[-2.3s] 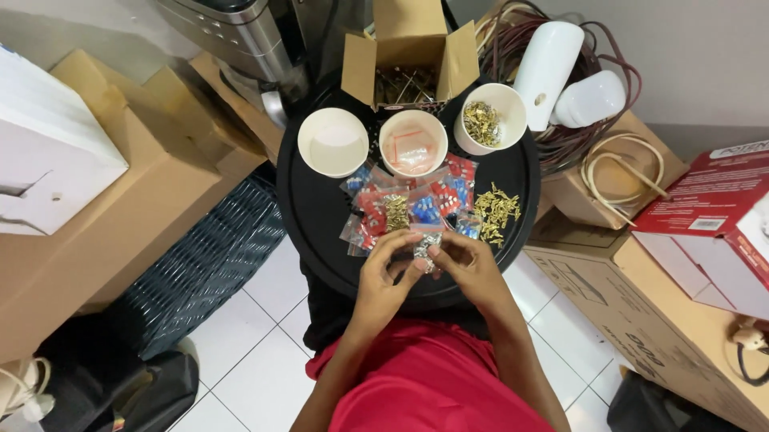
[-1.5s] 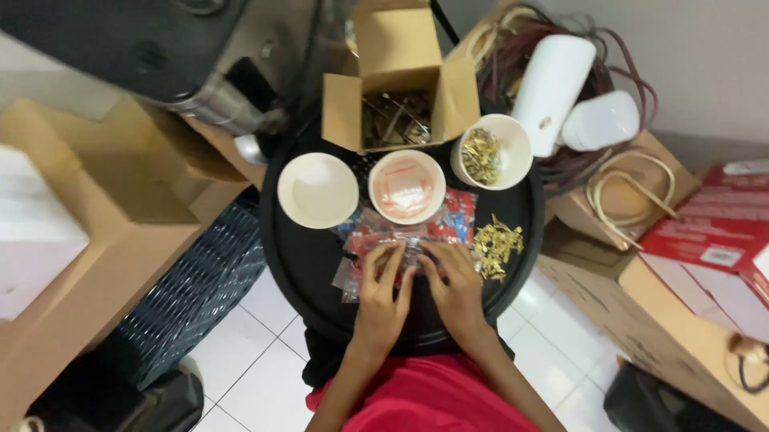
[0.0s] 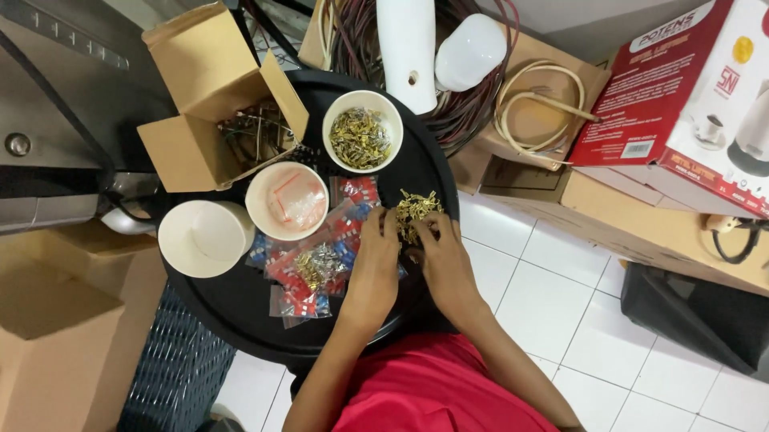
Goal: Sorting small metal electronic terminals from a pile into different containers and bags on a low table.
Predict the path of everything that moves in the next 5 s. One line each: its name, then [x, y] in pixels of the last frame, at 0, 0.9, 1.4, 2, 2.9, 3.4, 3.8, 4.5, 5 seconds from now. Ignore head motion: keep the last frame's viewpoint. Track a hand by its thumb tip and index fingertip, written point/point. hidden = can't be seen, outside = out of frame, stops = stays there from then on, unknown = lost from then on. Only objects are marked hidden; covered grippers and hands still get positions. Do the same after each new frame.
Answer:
bunch of gold metal terminals: [416, 212] [415, 209] [414, 205] [417, 210] [421, 222] [420, 225] [389, 232] stops
left hand: [386, 250]/[395, 209] [383, 248]/[395, 205] [384, 237]/[399, 203] [382, 246]/[400, 203] [412, 219]/[413, 192] [383, 201]/[406, 197] [373, 205]/[403, 181] [380, 208]/[396, 195] [378, 208]/[400, 182]
right hand: [424, 250]/[412, 223] [404, 234]/[405, 235] [406, 233]/[406, 231] [415, 252]/[414, 260] [426, 225]/[417, 212] [435, 227]/[428, 220] [426, 231]/[420, 223] [422, 237]/[416, 227] [426, 239]/[420, 219]

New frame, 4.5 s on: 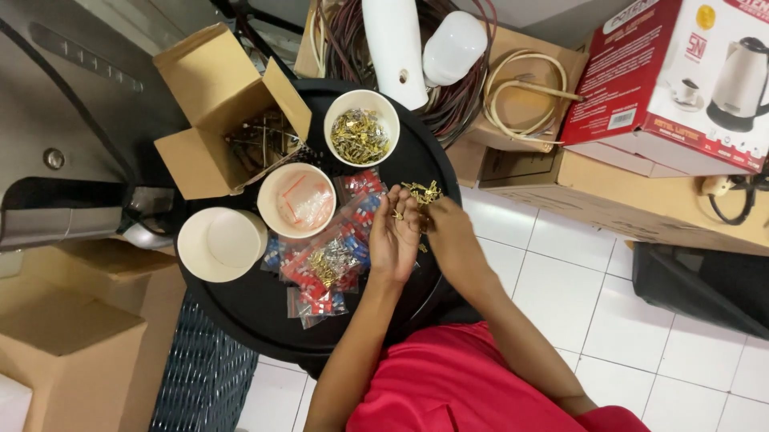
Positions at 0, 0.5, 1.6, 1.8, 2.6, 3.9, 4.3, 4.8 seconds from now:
left hand: [384, 199]/[398, 186] [382, 196]/[401, 171] [380, 194]/[399, 168] [382, 197]/[399, 175] [386, 198]/[402, 166] [379, 196]/[397, 170] [381, 196]/[403, 172] [388, 199]/[403, 183]
right hand: [427, 224]/[420, 215] [431, 226]/[423, 208] [429, 205]/[420, 199] [432, 200]/[422, 190] [435, 201]/[431, 197] [436, 198]/[436, 193] [429, 207]/[426, 200] [428, 202]/[423, 192]

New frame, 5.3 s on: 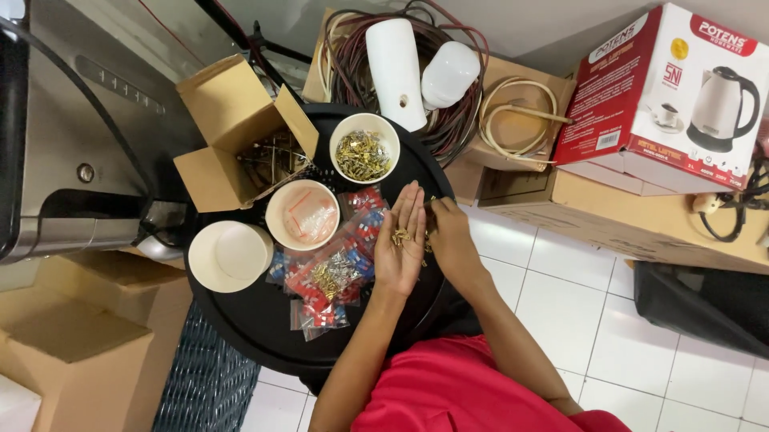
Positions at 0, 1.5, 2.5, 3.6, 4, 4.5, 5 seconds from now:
right hand: [434, 222]/[427, 216] [436, 213]/[426, 204] [433, 226]/[423, 217] [431, 225]/[428, 218] [444, 218]/[428, 202] [426, 227]/[418, 211] [418, 214]/[414, 211]

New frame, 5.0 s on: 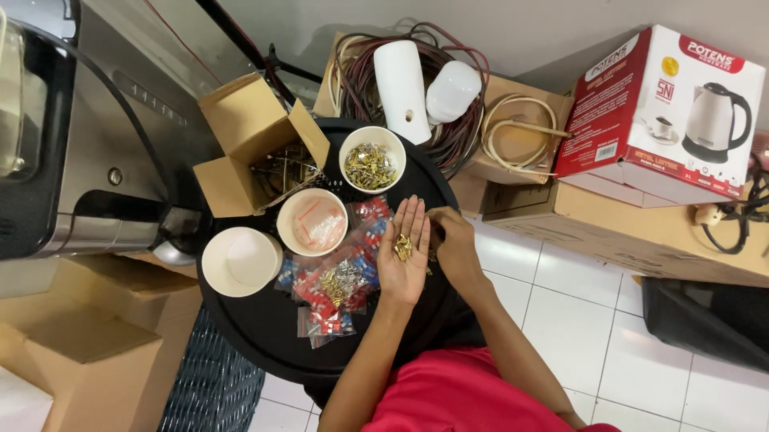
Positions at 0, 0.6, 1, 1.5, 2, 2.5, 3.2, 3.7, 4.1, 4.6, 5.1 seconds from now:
right hand: [423, 224]/[419, 220] [437, 222]/[434, 216] [441, 238]/[437, 214] [429, 237]/[421, 226] [434, 222]/[435, 211] [436, 230]/[428, 219] [438, 221]/[437, 217] [430, 239]/[425, 237] [416, 247]/[416, 241] [436, 225]/[427, 217] [435, 234]/[429, 219]

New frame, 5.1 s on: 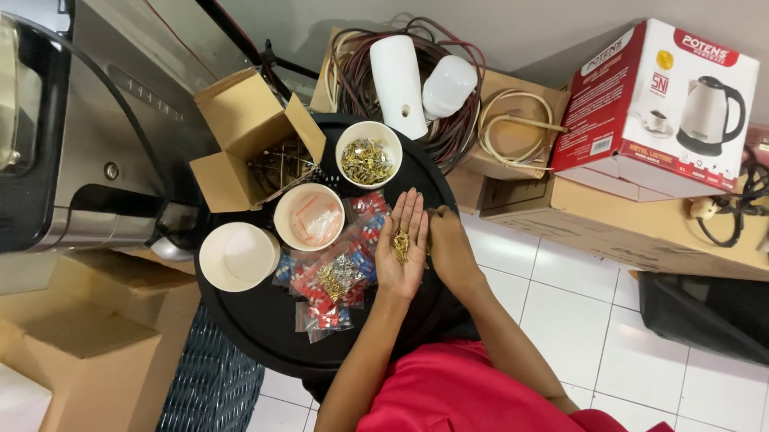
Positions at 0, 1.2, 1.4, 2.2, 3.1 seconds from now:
right hand: [431, 228]/[425, 213] [442, 247]/[431, 239] [443, 244]/[434, 237] [430, 241]/[428, 233] [431, 237]/[422, 222]

